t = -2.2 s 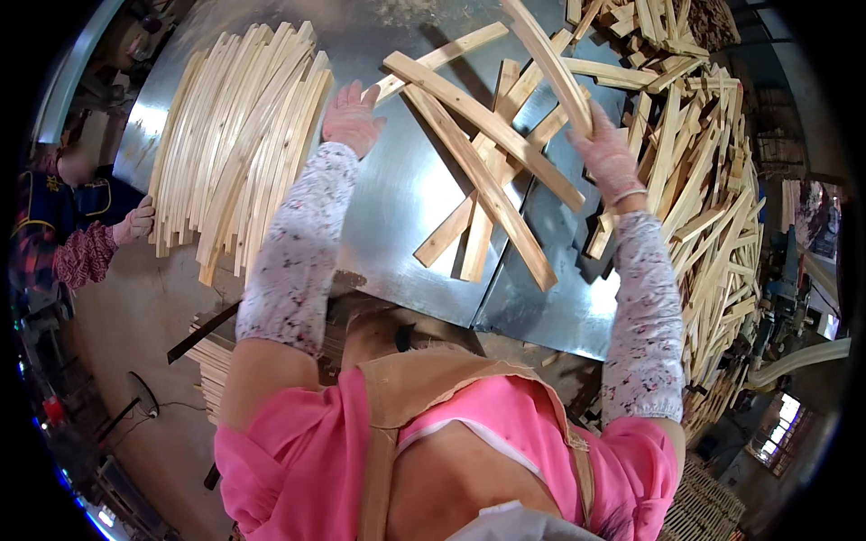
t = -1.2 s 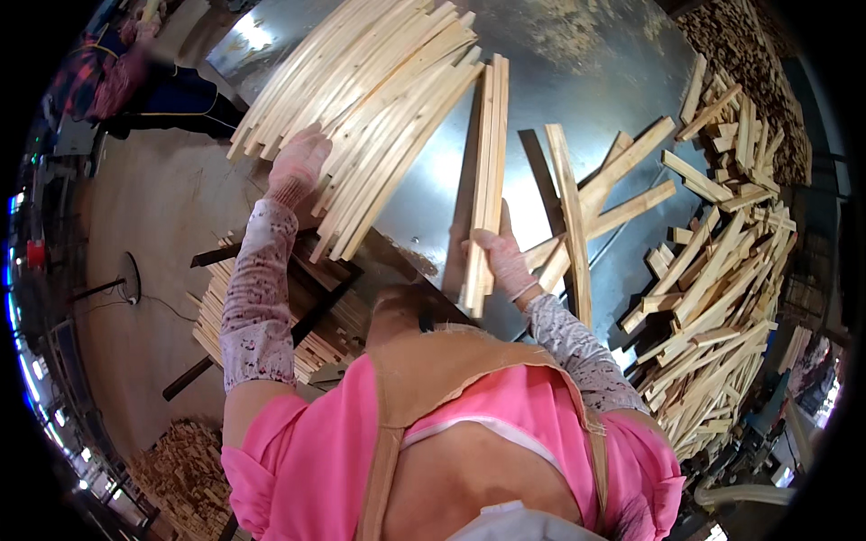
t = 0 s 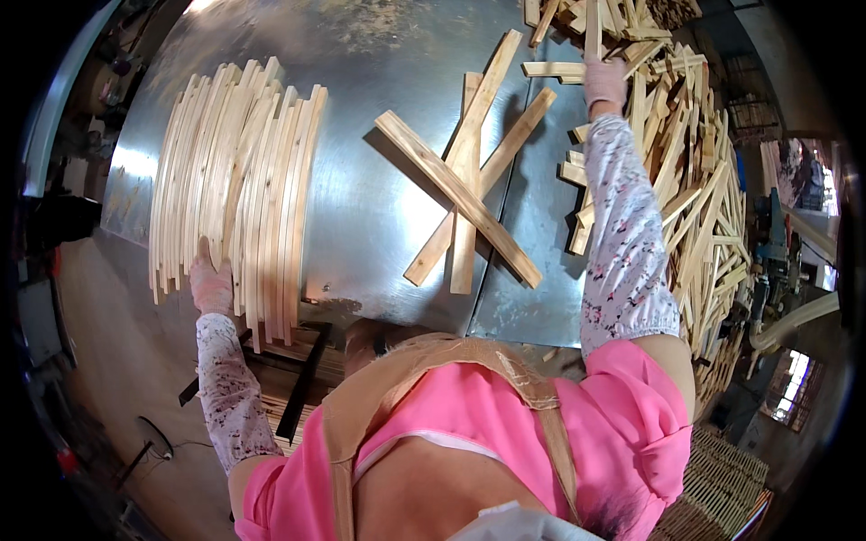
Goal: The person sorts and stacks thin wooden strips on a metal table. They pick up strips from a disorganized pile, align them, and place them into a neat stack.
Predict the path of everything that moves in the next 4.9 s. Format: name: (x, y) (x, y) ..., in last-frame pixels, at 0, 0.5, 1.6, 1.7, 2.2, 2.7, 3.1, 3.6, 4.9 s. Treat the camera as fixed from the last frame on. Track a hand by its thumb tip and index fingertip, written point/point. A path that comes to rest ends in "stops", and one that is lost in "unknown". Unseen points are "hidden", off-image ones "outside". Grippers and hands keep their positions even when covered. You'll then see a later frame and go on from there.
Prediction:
tan wooden strip: (460, 196) (460, 196) (552, 185) (532, 192) (423, 190) (324, 215) (320, 197) hidden hidden
pale wooden strip: (465, 183) (465, 183) (476, 155) (459, 172) (369, 188) (287, 223) (292, 204) hidden hidden
knotty wooden strip: (474, 119) (489, 101) (549, 153) (534, 164) (411, 192) (312, 220) (309, 201) hidden hidden
pale wooden strip: (480, 185) (480, 185) (492, 163) (469, 182) (374, 186) (296, 221) (300, 203) hidden hidden
pair of wooden strips: hidden hidden hidden hidden hidden hidden hidden (654, 201) (474, 212)
left hand: (228, 259)/(204, 235) (284, 260)/(262, 239) (445, 236)/(429, 197) (442, 235)/(431, 207) (362, 245)/(372, 237) (296, 264)/(272, 244) (238, 274)/(217, 249) (476, 200)/(476, 181) (334, 307)/(319, 279)
right hand: (588, 59)/(595, 65) (470, 116)/(502, 102) (535, 224)/(542, 208) (514, 219)/(511, 208) (399, 223)/(402, 205) (340, 265)/(327, 252) (382, 246)/(379, 228) (650, 185)/(665, 196) (485, 171)/(460, 164)

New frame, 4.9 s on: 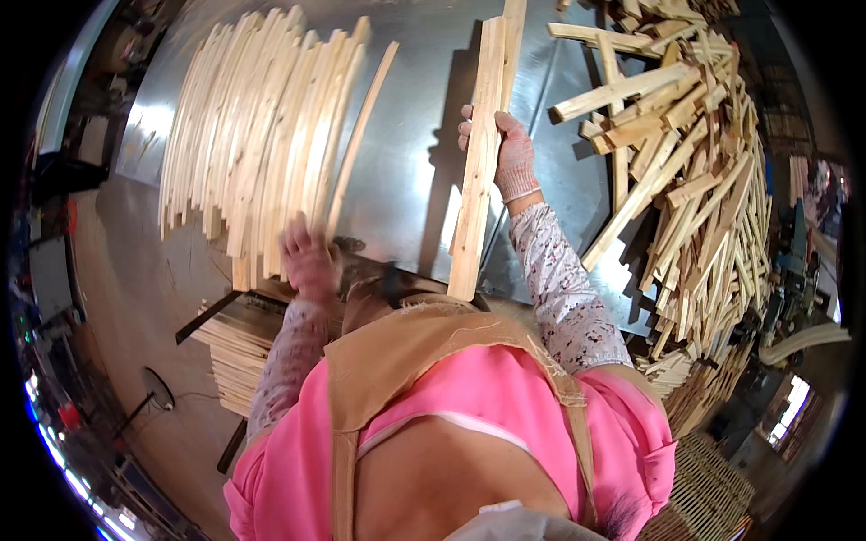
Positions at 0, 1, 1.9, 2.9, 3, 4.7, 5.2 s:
pair of wooden strips: (483, 151) (354, 130) (374, 139) hidden hidden hidden hidden
thin wooden strip: (355, 142) (323, 135) hidden hidden hidden hidden hidden
pale wooden strip: hidden hidden (542, 125) (360, 151) (361, 151) hidden hidden
pale wooden strip: hidden hidden (573, 122) (371, 147) (372, 147) hidden hidden
tan wooden strip: hidden hidden (561, 167) (403, 171) (407, 171) (424, 106) (363, 164)
knotty wooden strip: hidden hidden (598, 156) (476, 132) (476, 132) (435, 90) (485, 137)
left hand: (338, 250)/(323, 219) (367, 197)/(354, 170) (538, 206)/(530, 185) (367, 235)/(340, 201) (366, 235)/(340, 200) (420, 156)/(407, 139) (280, 269)/(292, 279)
right hand: (497, 114)/(473, 108) (395, 186)/(394, 176) (545, 203)/(545, 201) (393, 188)/(394, 188) (399, 187)/(399, 187) (452, 125)/(424, 129) (493, 148)/(469, 154)

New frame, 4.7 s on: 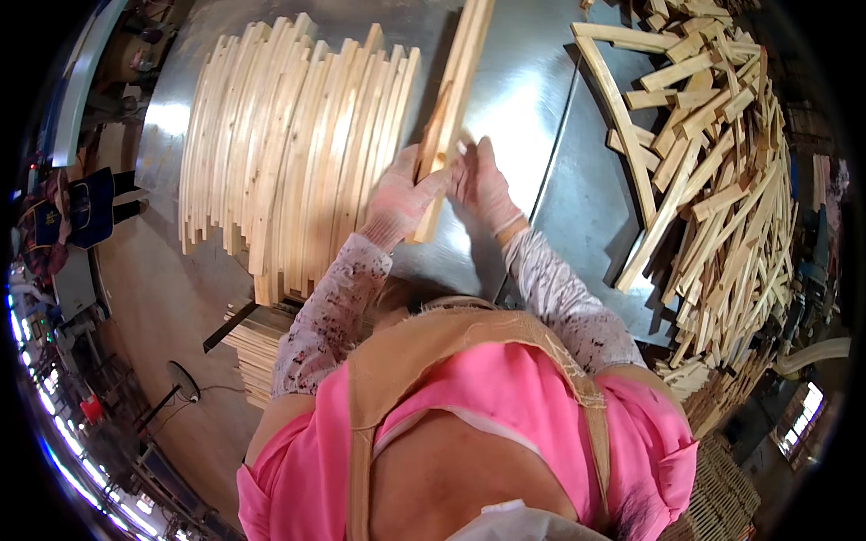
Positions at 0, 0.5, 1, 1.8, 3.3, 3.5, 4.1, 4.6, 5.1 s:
tan wooden strip: (447, 115) (385, 177) (385, 177) hidden hidden hidden hidden hidden hidden
knotty wooden strip: (457, 101) (511, 149) (460, 149) (474, 62) (408, 175) (423, 182) hidden hidden hidden
tan wooden strip: hidden hidden hidden hidden (708, 166) (658, 204) (564, 186) (454, 156) (417, 183)
pale wooden strip: hidden hidden hidden hidden (685, 152) (662, 209) (570, 192) (541, 174) (551, 173)
curved wooden strip: hidden hidden hidden hidden hidden hidden hidden (689, 133) (612, 221)
left hand: (443, 174)/(429, 153) (304, 284)/(316, 294) (464, 270)/(435, 231) (446, 128)/(459, 123) (399, 266)/(389, 229) (518, 234)/(517, 215) (542, 236)/(532, 221) (419, 244)/(403, 216) (517, 239)/(511, 201)
right hand: (476, 139)/(447, 143) (520, 162)/(494, 168) (455, 170)/(445, 185) (600, 158)/(625, 143) (650, 209)/(678, 205) (624, 241)/(620, 224) (659, 166)/(663, 174) (655, 140)/(653, 153) (562, 266)/(568, 263)

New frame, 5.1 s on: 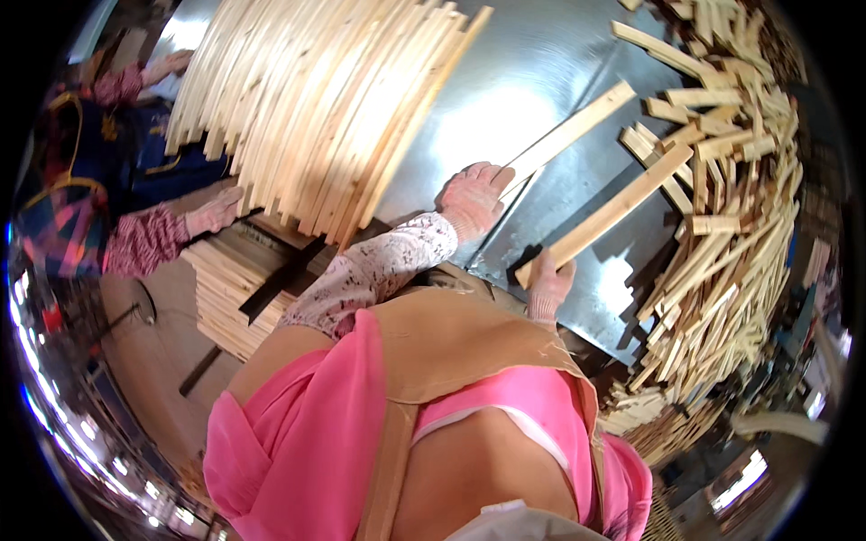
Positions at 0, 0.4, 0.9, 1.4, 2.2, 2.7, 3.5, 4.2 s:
pale wooden strip: (555, 142) (342, 120) (342, 120) hidden hidden hidden hidden hidden
curved wooden strip: (606, 215) (514, 84) (560, 126) (478, 128) (470, 114) (371, 88) stops
pale wooden strip: hidden hidden hidden hidden (705, 134) (706, 125) (654, 92) (525, 142)
pair of wooden strips: hidden hidden hidden hidden hidden hidden (660, 180) (577, 168)
left hand: (504, 208)/(507, 169) (461, 196)/(452, 151) (418, 211)/(410, 167) (416, 194)/(409, 153) (425, 187)/(426, 146) (546, 182)/(560, 150) (614, 109)/(602, 110) (505, 163)/(488, 143)
right hand: (543, 249)/(550, 249) (407, 239)/(410, 217) (557, 155)/(559, 157) (546, 184)/(549, 180) (664, 131)/(684, 159) (657, 121)/(662, 133) (612, 220)/(626, 217) (546, 204)/(552, 185)

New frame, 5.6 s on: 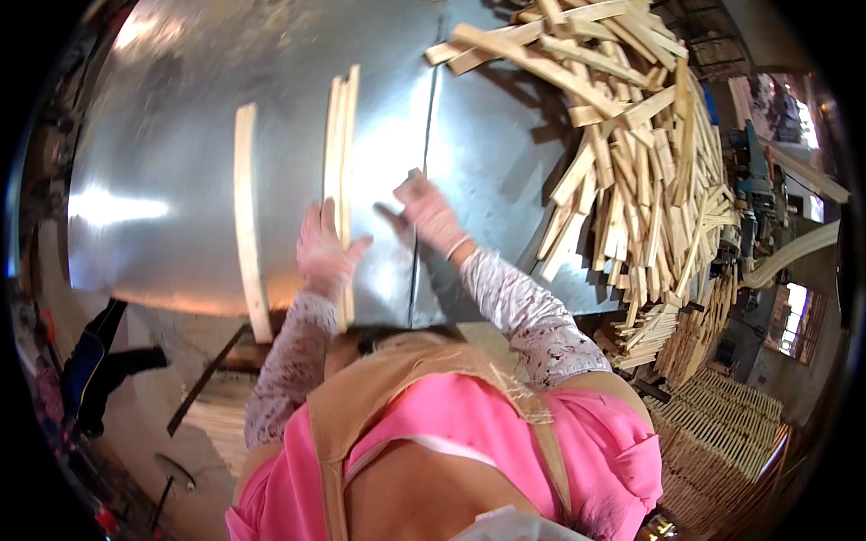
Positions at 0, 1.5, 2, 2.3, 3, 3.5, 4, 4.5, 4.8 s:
pale wooden strip: (333, 189) (300, 205) (289, 201) stops
pair of wooden strips: (345, 189) (314, 205) (305, 197) stops
curved wooden strip: (539, 65) (539, 65) (538, 147) (484, 141) (396, 140) outside outside stops
curved tan wooden strip: hidden (447, 137) (447, 137) (447, 137) (400, 141) outside outside stops
pale wooden strip: hidden hidden hidden hidden (489, 41) (492, 34) (478, 52) (461, 64) (445, 75)
tan wooden strip: hidden hidden hidden hidden hidden hidden (535, 40) (532, 40) (497, 84)
left hand: (359, 238)/(325, 200) (325, 243)/(296, 206) (374, 226)/(350, 184) (426, 208)/(411, 177) (399, 219)/(367, 197) (295, 18)/(276, 16) (360, 28)/(359, 17) (421, 115)/(422, 111) (424, 144)/(419, 127)
right hand: (393, 212)/(400, 190) (336, 278)/(347, 263) (532, 132)/(523, 140) (449, 197)/(447, 181) (413, 216)/(410, 213) (450, 43)/(450, 54) (433, 86)/(429, 96) (507, 47)/(517, 65) (433, 159)/(450, 153)

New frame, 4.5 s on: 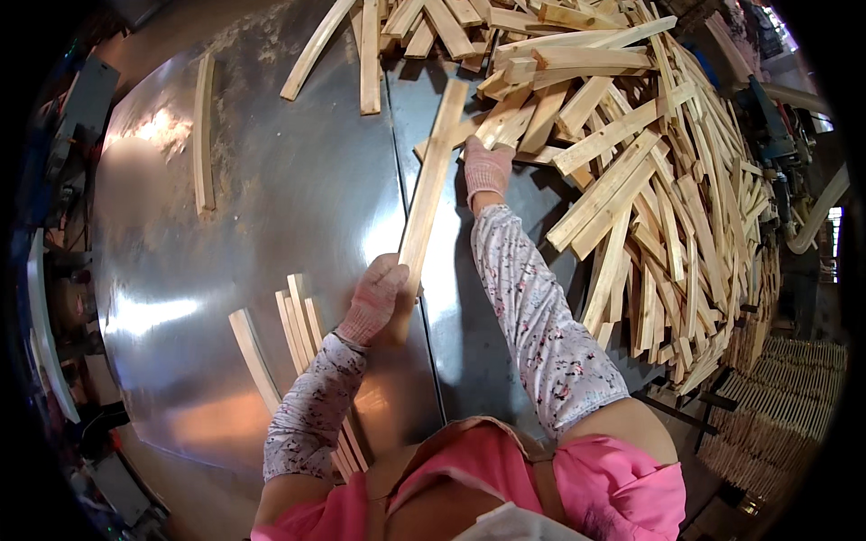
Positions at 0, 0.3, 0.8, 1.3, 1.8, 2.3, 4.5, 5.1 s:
pale wooden strip: (426, 203) (415, 214) (379, 287) (375, 309) (395, 365) (337, 370) hidden hidden
tan wooden strip: (501, 119) (476, 212) (394, 294) (389, 308) (405, 365) (345, 360) hidden hidden
pale wooden strip: hidden (471, 128) (477, 130) (497, 229) (414, 375) (358, 321) (369, 383) (368, 397)
left hand: (404, 281)/(404, 273) (420, 302)/(410, 279) (392, 349)/(400, 323) (381, 356)/(399, 355) (394, 413)/(380, 394) (385, 412)/(376, 396) (309, 369)/(260, 357) (442, 333)/(411, 302)
right hand: (475, 137)/(496, 149) (434, 318)/(452, 298) (429, 146)/(446, 119) (497, 303)/(508, 274) (425, 440)/(426, 393) (395, 416)/(392, 395) (410, 462)/(410, 423) (539, 261)/(535, 265)

